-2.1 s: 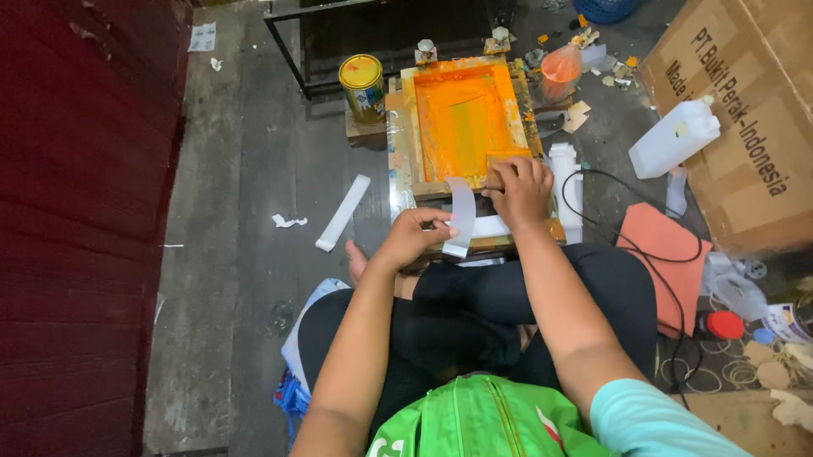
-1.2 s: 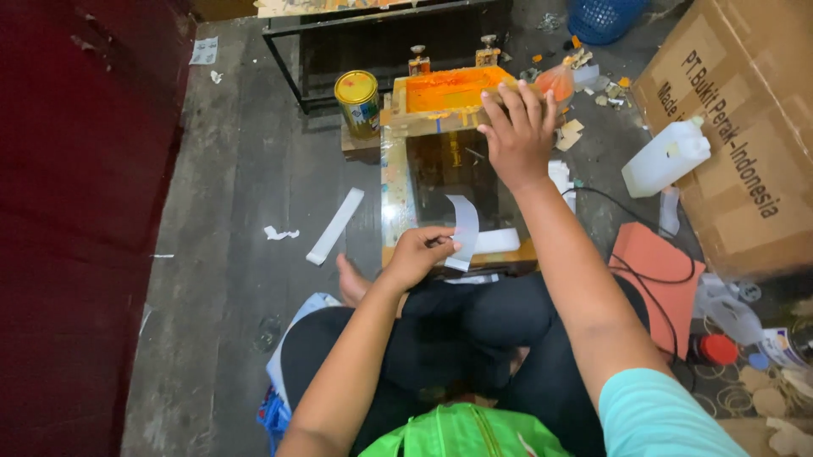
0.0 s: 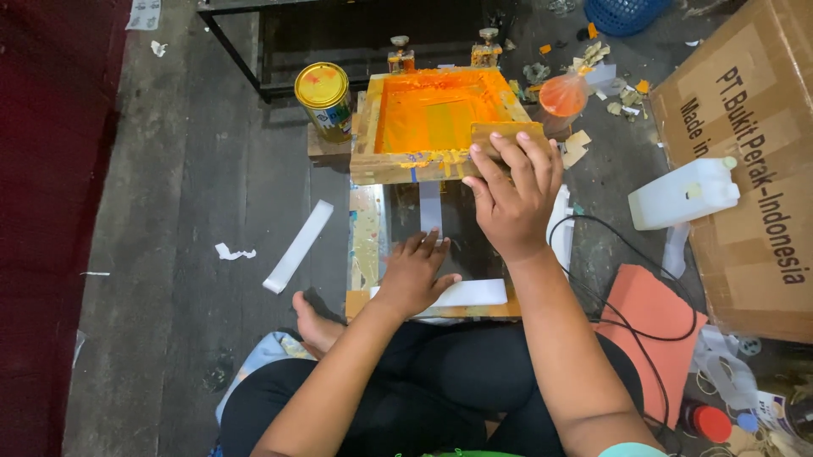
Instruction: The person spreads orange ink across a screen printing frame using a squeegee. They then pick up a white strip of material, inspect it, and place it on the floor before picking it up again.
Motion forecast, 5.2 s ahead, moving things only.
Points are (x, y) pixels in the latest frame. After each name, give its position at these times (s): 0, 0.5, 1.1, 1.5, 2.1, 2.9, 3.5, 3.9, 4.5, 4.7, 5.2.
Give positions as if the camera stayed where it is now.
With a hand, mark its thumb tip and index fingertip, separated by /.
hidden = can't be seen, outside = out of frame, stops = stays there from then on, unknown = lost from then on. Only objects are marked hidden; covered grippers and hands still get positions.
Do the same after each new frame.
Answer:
orange-inked wooden screen printing frame: (440, 121) (436, 121) (434, 154) (436, 160) (439, 168) (441, 162) (436, 170) (442, 165) (442, 173) stops
small wooden squeegee: (507, 136) (505, 136) (485, 214) (480, 222) (482, 220) (475, 170) (449, 203) (453, 209) (446, 175) (446, 180) (447, 207)
left hand: (457, 276)/(446, 242) (454, 279)/(447, 244) (406, 241)/(385, 201) (409, 251)/(384, 206) (412, 244)/(383, 204) (404, 232)/(381, 207) (405, 238)/(383, 209) (407, 263)/(383, 234) (403, 220)/(380, 195) (403, 219)/(380, 191) (401, 254)/(382, 226)
right hand: (464, 172)/(468, 149) (459, 172)/(466, 151) (453, 238)/(449, 203) (455, 252)/(441, 206) (452, 250)/(450, 188) (461, 179)/(454, 171) (443, 217)/(422, 194) (457, 216)/(454, 217) (455, 187)/(436, 170) (455, 191)/(437, 167) (451, 217)/(437, 198)

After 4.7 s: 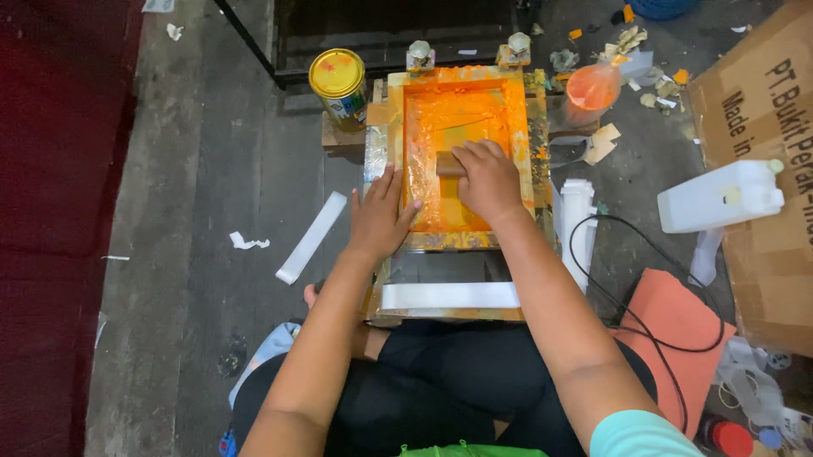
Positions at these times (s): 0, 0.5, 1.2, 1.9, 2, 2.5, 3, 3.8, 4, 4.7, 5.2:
small wooden squeegee: (464, 164) (464, 191) (470, 162) (464, 185) (464, 205) (464, 192) (466, 163) (463, 190) (465, 179) (464, 180) (464, 205)
left hand: (421, 200)/(399, 173) (417, 234)/(400, 207) (413, 216)/(398, 191) (416, 223)/(398, 195) (417, 229)/(399, 203) (414, 235)/(399, 211) (413, 220)/(397, 192) (409, 233)/(401, 223) (409, 224)/(399, 214) (417, 221)/(401, 203) (411, 231)/(399, 213)
right hand: (472, 175)/(455, 151) (468, 201)/(455, 182) (474, 174)/(458, 160) (466, 196)/(452, 179) (470, 210)/(452, 197) (470, 199)/(460, 198) (467, 175)/(453, 154) (463, 197)/(467, 203) (467, 182)/(469, 189) (462, 189)/(450, 173) (467, 211)/(464, 213)

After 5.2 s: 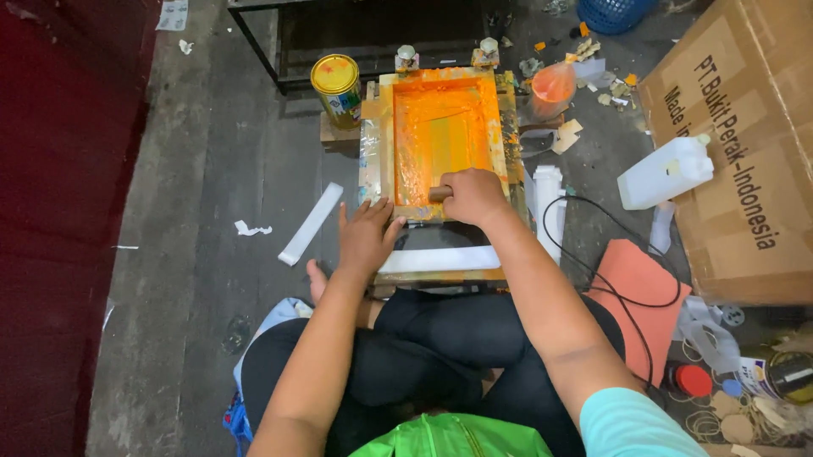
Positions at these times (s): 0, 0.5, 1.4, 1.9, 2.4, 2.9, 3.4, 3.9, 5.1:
small wooden squeegee: (453, 193) (450, 155) (458, 189) (452, 166) (454, 191) (456, 178) (454, 173) (460, 196) (458, 191)
left hand: (404, 218)/(392, 203) (409, 206)/(395, 186) (406, 218)/(394, 203) (410, 212)/(392, 185) (414, 223)/(400, 200) (411, 219)/(400, 197) (412, 209)/(400, 184) (412, 224)/(401, 201) (410, 221)/(397, 198)
right hand: (457, 198)/(454, 200) (452, 163)/(440, 149) (460, 193)/(457, 198) (457, 177)/(439, 160) (456, 199)/(440, 186) (462, 188)/(445, 175) (453, 183)/(440, 163) (463, 199)/(462, 202) (462, 201)/(445, 183)

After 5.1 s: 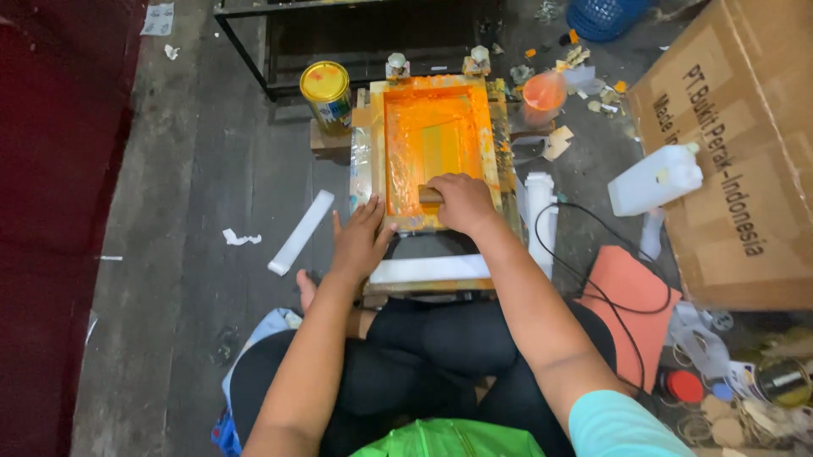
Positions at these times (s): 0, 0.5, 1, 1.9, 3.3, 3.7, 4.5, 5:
small wooden squeegee: (443, 194) (445, 181) (446, 164) (440, 172) (442, 174) (440, 179) stops
right hand: (447, 204)/(430, 186) (454, 191)/(433, 178) (452, 176)/(437, 159) (451, 181)/(432, 165) (452, 182)/(432, 169) (447, 186)/(434, 176) (454, 192)/(445, 185) (451, 193)/(436, 172)

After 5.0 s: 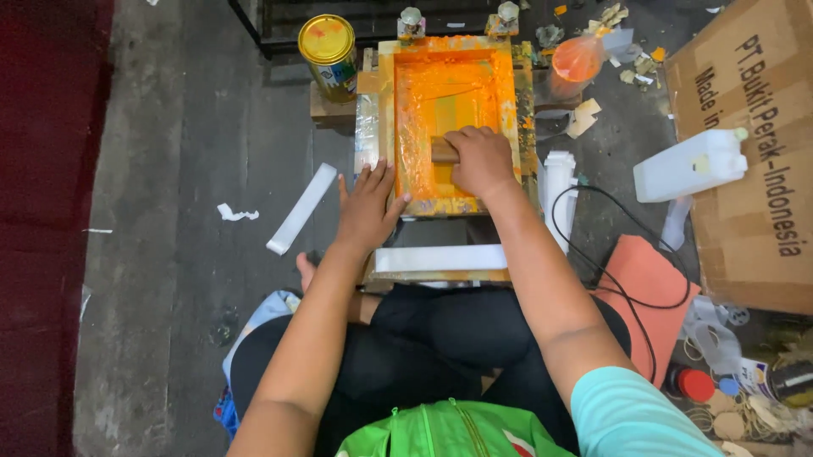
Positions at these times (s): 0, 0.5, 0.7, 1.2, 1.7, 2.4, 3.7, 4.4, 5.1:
translucent white strip: hidden hidden hidden hidden hidden hidden (446, 203) (438, 197) (420, 215)
orange-inked wooden screen printing frame: (447, 123) (447, 117) (445, 120) (449, 121) (450, 120) (446, 125) (453, 113) (450, 107) (448, 113)
small wooden squeegee: (457, 150) (459, 189) (454, 157) (456, 148) (502, 209) (495, 213) (540, 177) (548, 172) (530, 182)
left hand: (411, 194)/(394, 167) (407, 207)/(392, 184) (405, 194)/(393, 172) (407, 192)/(396, 168) (406, 225)/(396, 199) (394, 224)/(392, 201) (389, 213)/(389, 208) (435, 212)/(430, 211) (376, 245)/(385, 238)
right hand: (464, 163)/(448, 139) (463, 183)/(454, 177) (466, 165)/(448, 148) (465, 163)/(447, 139) (511, 204)/(492, 173) (486, 210)/(486, 176) (473, 190)/(470, 171) (470, 176)/(482, 157) (472, 185)/(479, 165)

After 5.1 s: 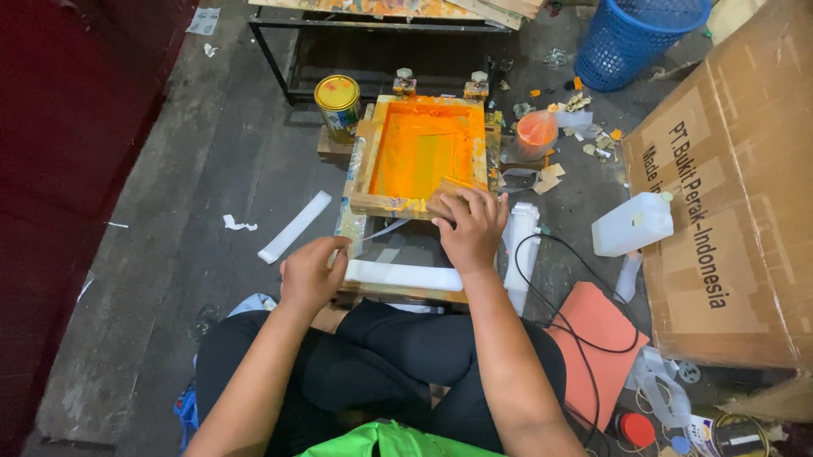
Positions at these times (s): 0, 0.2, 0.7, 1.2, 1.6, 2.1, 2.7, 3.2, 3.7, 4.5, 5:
translucent white strip: (381, 231) (379, 226) (396, 200) (400, 212) (425, 226) (433, 229) (428, 220) (409, 219) (398, 216) (390, 211) (387, 209)
small wooden squeegee: (457, 198) (445, 203) (436, 202) (408, 170) stops
left hand: (340, 253)/(348, 247) (326, 221)/(332, 219) (336, 208)/(334, 204) (343, 209)/(345, 205) (367, 223)/(368, 219) (380, 229)/(378, 229) (362, 219)/(361, 222) (347, 213)/(348, 216) (338, 207)/(341, 207) (329, 203)/(333, 200) (327, 202)/(330, 198)
right hand: (435, 217)/(442, 199) (435, 222)/(438, 205) (441, 237)/(436, 210) (380, 236)/(387, 203) (381, 226)/(375, 236) (389, 227)/(384, 226) (408, 221)/(406, 209) (419, 219)/(419, 202) (436, 218)/(432, 204) (443, 213)/(439, 198) (449, 211)/(440, 197)

